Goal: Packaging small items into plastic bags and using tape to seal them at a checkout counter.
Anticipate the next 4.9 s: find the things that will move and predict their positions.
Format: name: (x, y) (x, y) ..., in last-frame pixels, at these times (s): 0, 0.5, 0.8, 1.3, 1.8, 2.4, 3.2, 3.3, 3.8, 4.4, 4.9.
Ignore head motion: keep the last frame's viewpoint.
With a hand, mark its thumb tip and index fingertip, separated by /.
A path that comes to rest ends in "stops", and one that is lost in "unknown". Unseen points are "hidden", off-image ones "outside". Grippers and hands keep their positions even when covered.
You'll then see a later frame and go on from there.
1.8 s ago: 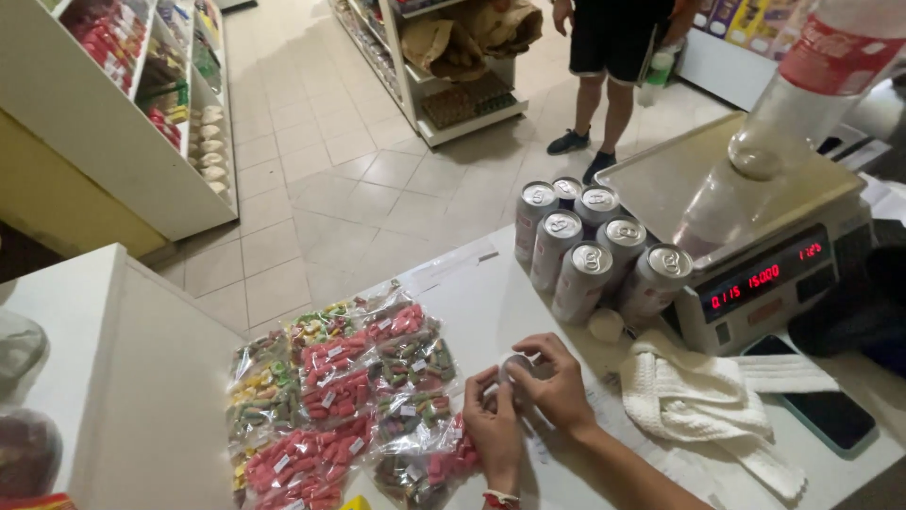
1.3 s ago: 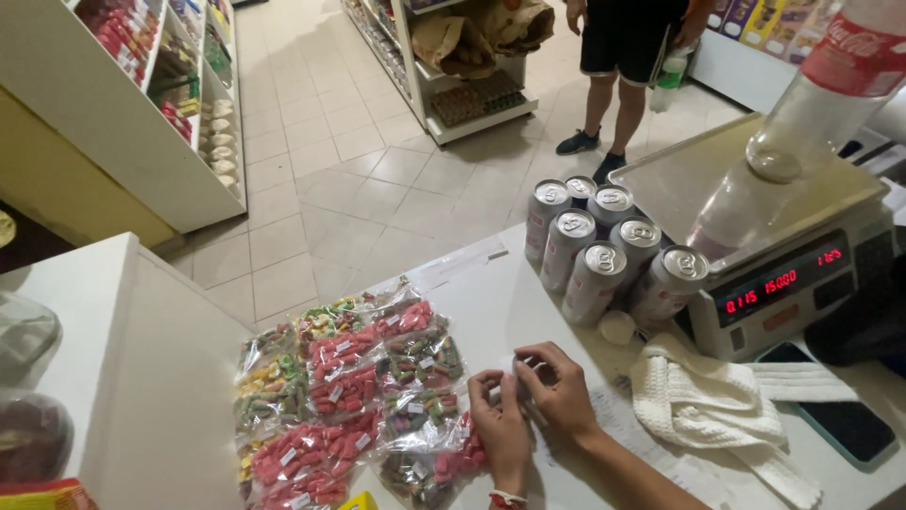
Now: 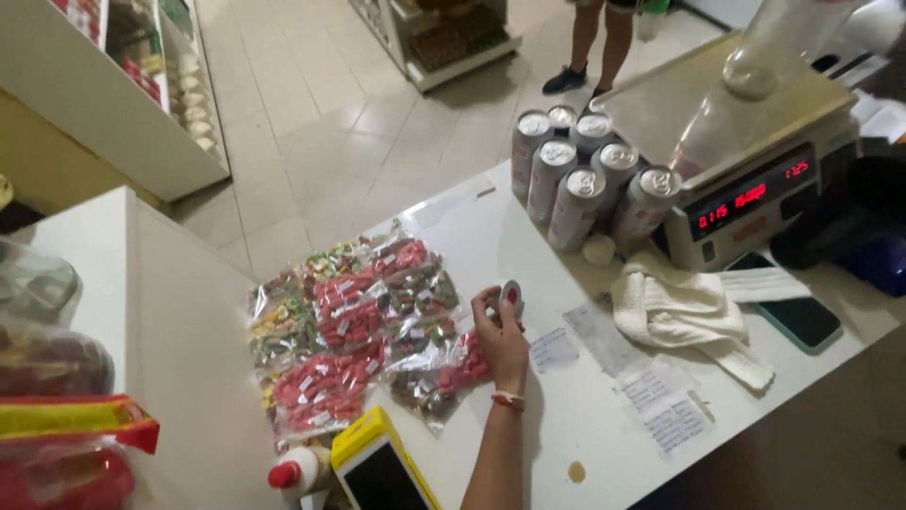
small white tape roll: (511, 299) (512, 298) (512, 296) (509, 298) (511, 294) (507, 297) (524, 284) (523, 288) (512, 285) (500, 303) (509, 290)
left hand: (507, 304)/(502, 293) (510, 300)/(504, 287) (509, 300)/(503, 288) (505, 302)/(504, 292) (503, 298)/(502, 291) (497, 300)/(495, 289) (515, 294)/(510, 290) (512, 294)/(510, 293) (504, 295)/(501, 286) (519, 304)/(480, 281) (523, 311)/(500, 276)

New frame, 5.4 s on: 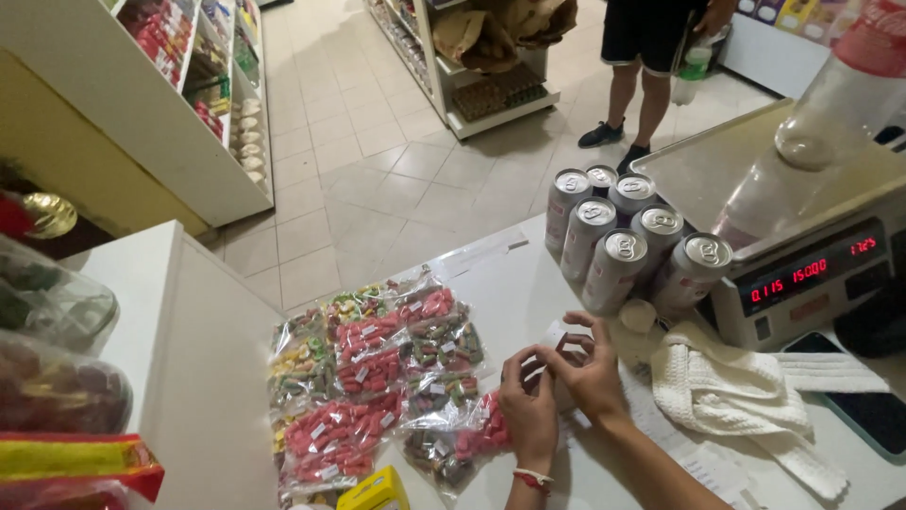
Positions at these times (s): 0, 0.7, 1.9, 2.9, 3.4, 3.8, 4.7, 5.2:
small white tape roll: (562, 340) (548, 355) (525, 352) (532, 355) stops
left hand: (552, 368)/(541, 349) (546, 359)/(539, 348) (536, 356)/(511, 337) (546, 360)/(523, 339) (541, 356)/(520, 336) (541, 356)/(521, 337) (551, 368)/(519, 340) (553, 365)/(520, 338)
right hand: (540, 350)/(564, 318) (543, 349)/(545, 343) (540, 359)/(528, 350) (720, 234)/(671, 181) (656, 247)/(597, 225) (660, 245)/(596, 232) (675, 241)/(609, 226) (689, 230)/(625, 216)

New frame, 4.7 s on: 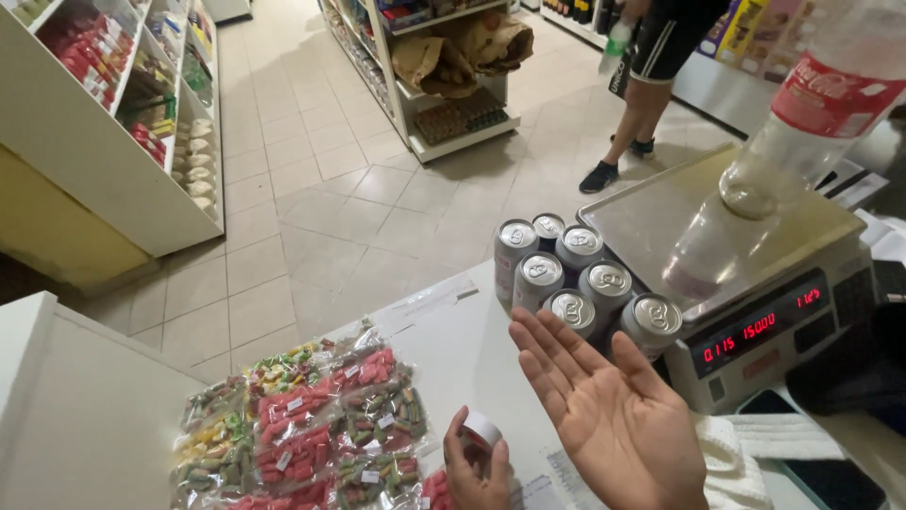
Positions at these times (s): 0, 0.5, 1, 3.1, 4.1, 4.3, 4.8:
small white tape roll: (480, 432) (481, 426) (480, 432) (493, 445) (478, 440) (480, 429) (496, 419)
left hand: (499, 445)/(464, 412) (502, 441)/(466, 409) (502, 445)/(470, 410) (517, 457)/(485, 420) (507, 454)/(465, 416) (509, 453)/(463, 415) (498, 450)/(463, 413)
right hand: (616, 337)/(545, 314) (631, 325)/(562, 303) (622, 325)/(559, 305) unknown

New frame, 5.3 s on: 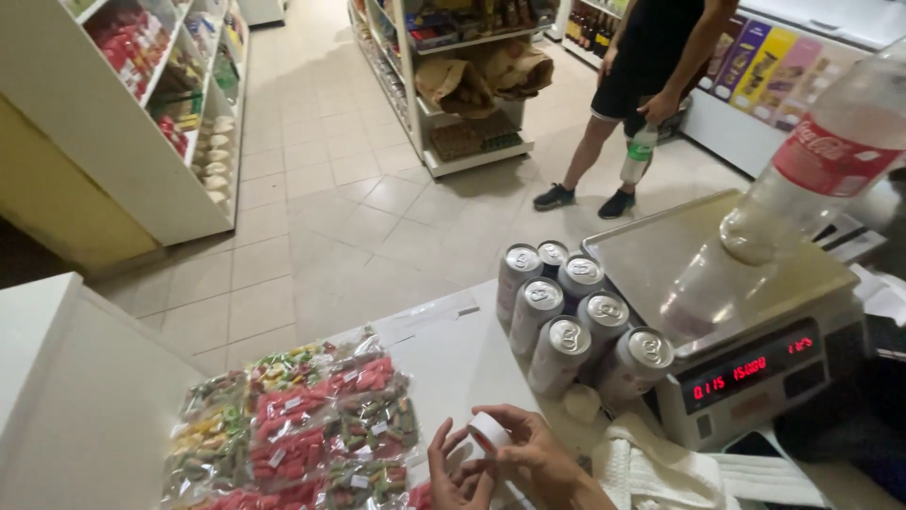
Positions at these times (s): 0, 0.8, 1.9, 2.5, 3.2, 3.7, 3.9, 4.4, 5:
left hand: (495, 469)/(449, 423) (509, 498)/(492, 431) (508, 500)/(449, 436) (492, 494)/(469, 434) (495, 499)/(441, 432) outside/(450, 428) (512, 504)/(443, 431) (495, 490)/(436, 434) (510, 494)/(461, 431)
right hand: (490, 461)/(476, 415) (483, 458)/(485, 411) (493, 442)/(503, 427) (497, 449)/(488, 443) (497, 443)/(496, 428) (483, 445)/(481, 436) (488, 441)/(480, 439) (501, 428)/(502, 427) (484, 457)/(482, 430)

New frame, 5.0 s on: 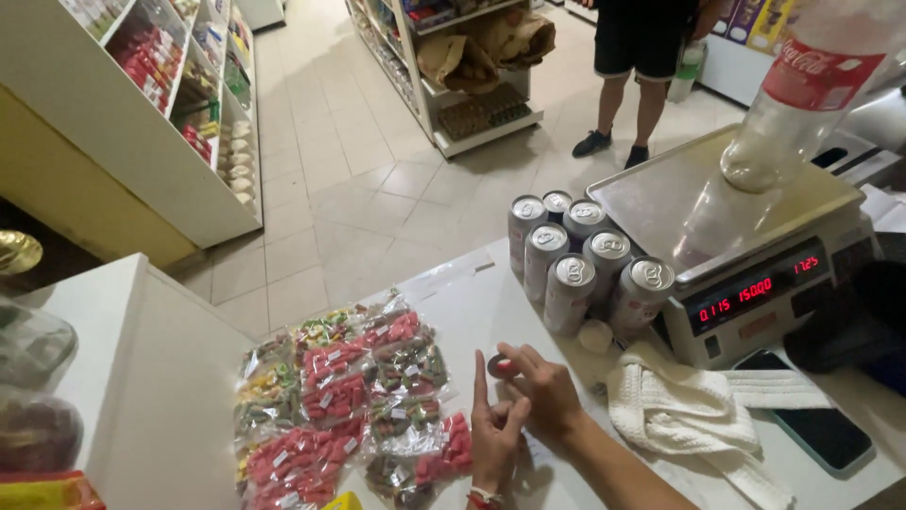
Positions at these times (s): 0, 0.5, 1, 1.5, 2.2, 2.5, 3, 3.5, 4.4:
small white tape roll: (504, 366) (509, 365) (499, 378) (501, 379) (501, 367) (502, 366) (529, 345) (543, 389) (547, 376)
left hand: (528, 400)/(482, 355) (530, 406)/(490, 359) (537, 415)/(469, 364) (544, 414)/(476, 368) (533, 402)/(461, 358) (526, 399)/(468, 356) (517, 403)/(443, 375) (536, 418)/(513, 394) outside
right hand: (504, 375)/(499, 349) (516, 376)/(505, 348) (491, 396)/(493, 371) (488, 396)/(496, 369) (496, 389)/(506, 355) (493, 389)/(507, 356) (512, 354)/(532, 338) (519, 399)/(548, 384) (535, 388)/(557, 370)

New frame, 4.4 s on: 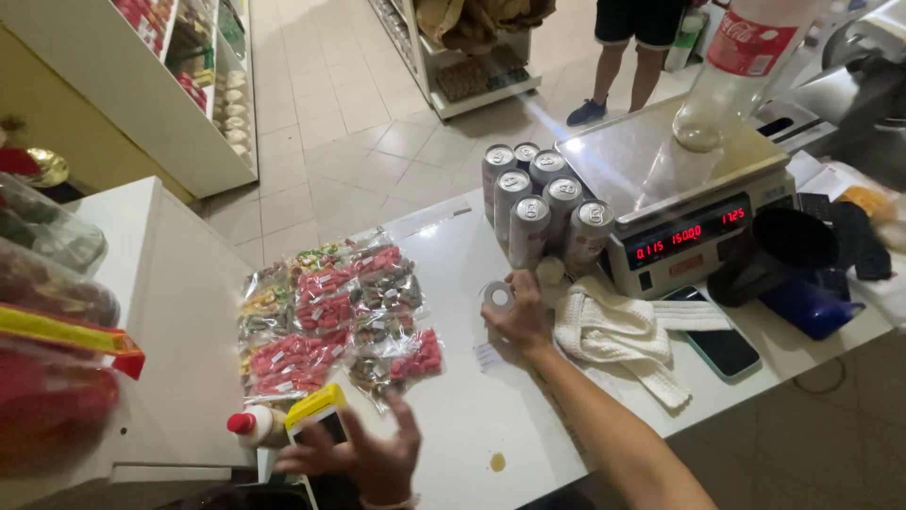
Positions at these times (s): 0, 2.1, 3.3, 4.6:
left hand: (390, 401)/(351, 411) (180, 131)/(112, 44) (453, 334)/(407, 274) (471, 327)/(398, 278)
right hand: (488, 306)/(506, 290) (490, 295)/(510, 289) (504, 300)/(491, 272) (485, 315)/(490, 300)

